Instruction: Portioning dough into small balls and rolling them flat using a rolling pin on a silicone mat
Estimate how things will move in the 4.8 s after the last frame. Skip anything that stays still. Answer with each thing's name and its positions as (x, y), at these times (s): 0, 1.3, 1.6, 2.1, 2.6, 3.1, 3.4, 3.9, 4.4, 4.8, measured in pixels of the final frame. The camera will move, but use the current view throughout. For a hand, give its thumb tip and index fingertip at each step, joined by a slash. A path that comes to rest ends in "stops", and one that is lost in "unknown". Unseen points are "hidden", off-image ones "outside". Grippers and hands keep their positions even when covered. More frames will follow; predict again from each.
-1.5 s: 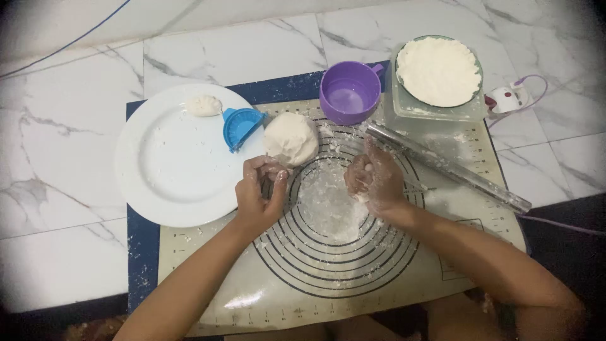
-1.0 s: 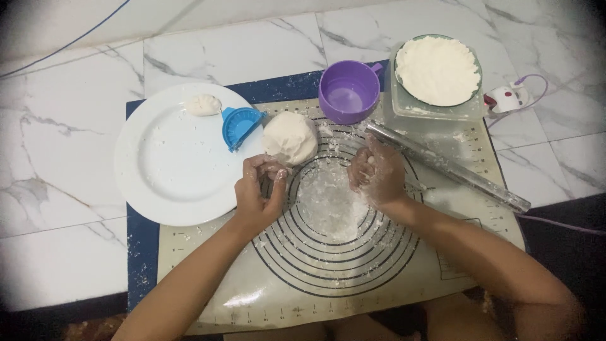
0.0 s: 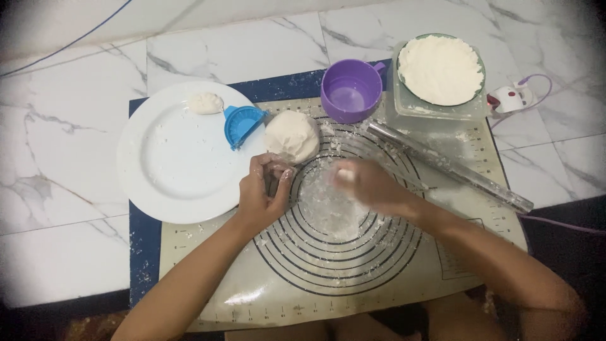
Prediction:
small piece of white dough: (347, 175) (322, 183) (321, 182) (318, 180) (319, 177) (330, 182) (327, 187) (329, 189) (326, 190) (323, 190)
left hand: (288, 172)/(280, 160) (315, 196)/(314, 176) (315, 190)/(311, 177) (314, 189)/(310, 179) (313, 184)/(311, 178) (312, 184)/(313, 174) (312, 186)/(313, 177) (328, 217)/(319, 180) (330, 218)/(316, 167) (324, 210)/(309, 172)
right hand: (326, 171)/(327, 176) (332, 193)/(325, 174) (333, 186)/(324, 175) (333, 178)/(325, 174) (336, 177)/(327, 173) (351, 196)/(334, 173) (349, 201)/(340, 178) (343, 204)/(341, 180) (347, 202)/(330, 177) (341, 203)/(326, 177)

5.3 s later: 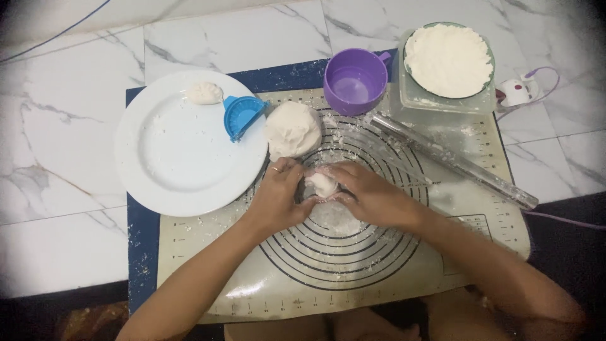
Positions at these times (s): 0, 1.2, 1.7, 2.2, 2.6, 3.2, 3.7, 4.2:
small piece of white dough: (323, 184) (320, 173) (317, 172) (320, 185) (326, 193) stops
left hand: (316, 201)/(310, 175) (311, 181)/(314, 170) (308, 178)/(309, 172) (321, 209)/(311, 184) (321, 213)/(311, 179) (320, 207)/(318, 179) (319, 202)/(316, 180) (319, 199)/(316, 179)
right hand: (335, 197)/(321, 172) (328, 178)/(322, 167) (328, 174)/(320, 162) (334, 202)/(324, 179) (337, 209)/(330, 174) (332, 207)/(331, 179) (335, 204)/(334, 183) (338, 197)/(331, 181)

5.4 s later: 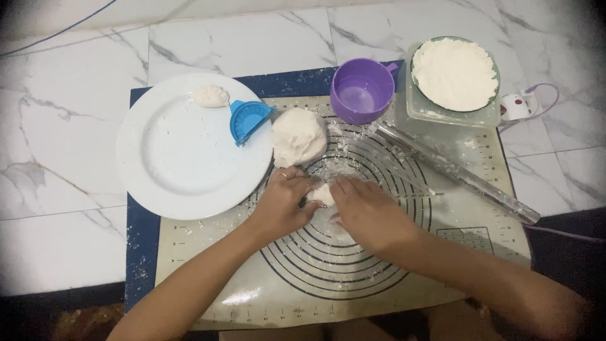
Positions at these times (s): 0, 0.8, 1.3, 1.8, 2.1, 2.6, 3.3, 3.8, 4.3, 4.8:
left hand: (322, 204)/(319, 186) (319, 195)/(318, 186) (318, 192)/(314, 185) (318, 202)/(312, 179) (315, 206)/(304, 169) (319, 213)/(309, 175) (325, 194)/(320, 180) (320, 194)/(314, 184) (320, 192)/(316, 183) (320, 192)/(318, 181)
right hand: (336, 219)/(331, 184) (333, 194)/(328, 184) (335, 194)/(333, 192) (323, 186)/(321, 199) (316, 199)/(331, 172) (319, 202)/(330, 177) (337, 196)/(331, 183) (337, 191)/(331, 189) (340, 186)/(333, 190) (340, 190)/(331, 183)

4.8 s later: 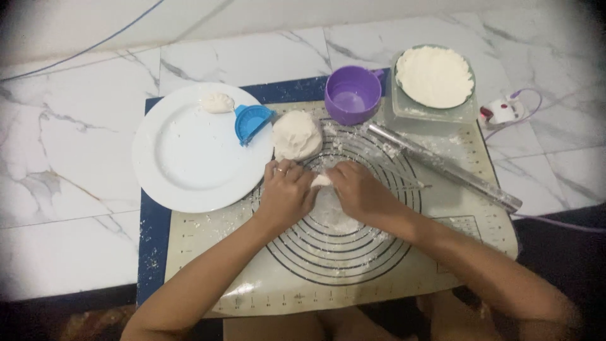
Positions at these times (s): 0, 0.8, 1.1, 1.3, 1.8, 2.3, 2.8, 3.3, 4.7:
small piece of white dough: (322, 180) (331, 194) (332, 194) (334, 195) (333, 194) (332, 187) (365, 167) (374, 178) (365, 170)
left hand: (317, 186)/(314, 176) (327, 209)/(320, 183) (326, 208)/(320, 183) (328, 208)/(321, 187) (325, 204)/(319, 188) (329, 201)/(324, 178) (300, 171)/(293, 155) (284, 157)/(278, 147) (300, 169)/(275, 138)
right hand: (335, 183)/(327, 177) (339, 209)/(338, 184) (343, 207)/(340, 186) (344, 205)/(338, 187) (343, 203)/(338, 190) (344, 196)/(342, 179) (367, 163)/(356, 161) (368, 157)/(361, 179) (375, 152)/(355, 167)

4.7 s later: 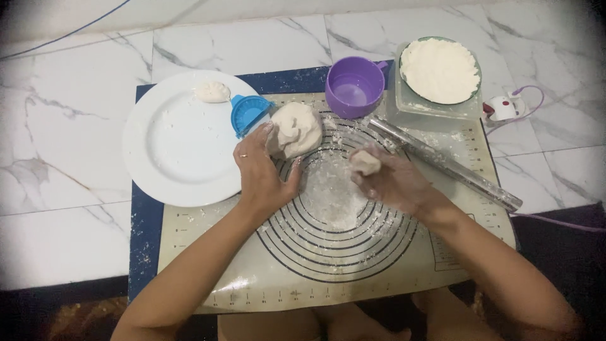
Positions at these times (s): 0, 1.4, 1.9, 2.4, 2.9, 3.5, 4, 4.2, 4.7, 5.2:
small piece of white dough: (365, 163) (393, 169) (348, 172) (370, 175) (388, 171) (399, 169) (405, 170) (404, 172) (367, 167) (374, 184)
right hand: (376, 144)/(355, 160) (403, 131)/(391, 180) (347, 168)/(337, 169) (351, 189)/(363, 188) (386, 135)/(390, 173) (398, 137)/(401, 173) (406, 139)/(409, 174) (403, 141)/(408, 179) (374, 162)/(355, 158) (368, 156)/(357, 176)

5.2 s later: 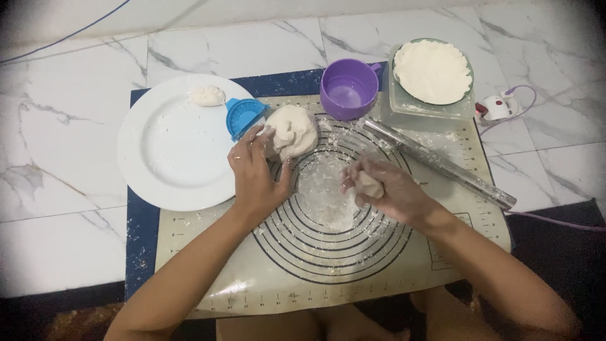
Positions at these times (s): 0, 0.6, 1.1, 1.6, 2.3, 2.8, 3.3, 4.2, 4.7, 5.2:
small piece of white dough: (370, 185) (387, 182) (386, 180) (366, 164) (385, 182) (395, 177) (370, 177) hidden hidden (341, 182)
left hand: (287, 160)/(272, 133) (286, 160)/(272, 134) (287, 160)/(272, 135) (287, 160)/(268, 134) (288, 160)/(268, 133) (287, 160)/(267, 132) (288, 161)/(269, 132) (288, 161)/(266, 133) (290, 163)/(279, 142) (319, 192)/(318, 175)
right hand: (364, 156)/(353, 176) (393, 141)/(391, 188) (392, 142)/(388, 187) (366, 153)/(364, 146) (390, 142)/(378, 172) (398, 142)/(397, 186) (369, 154)/(371, 168) (385, 139)/(383, 189) (389, 146)/(381, 189) (344, 193)/(332, 165)

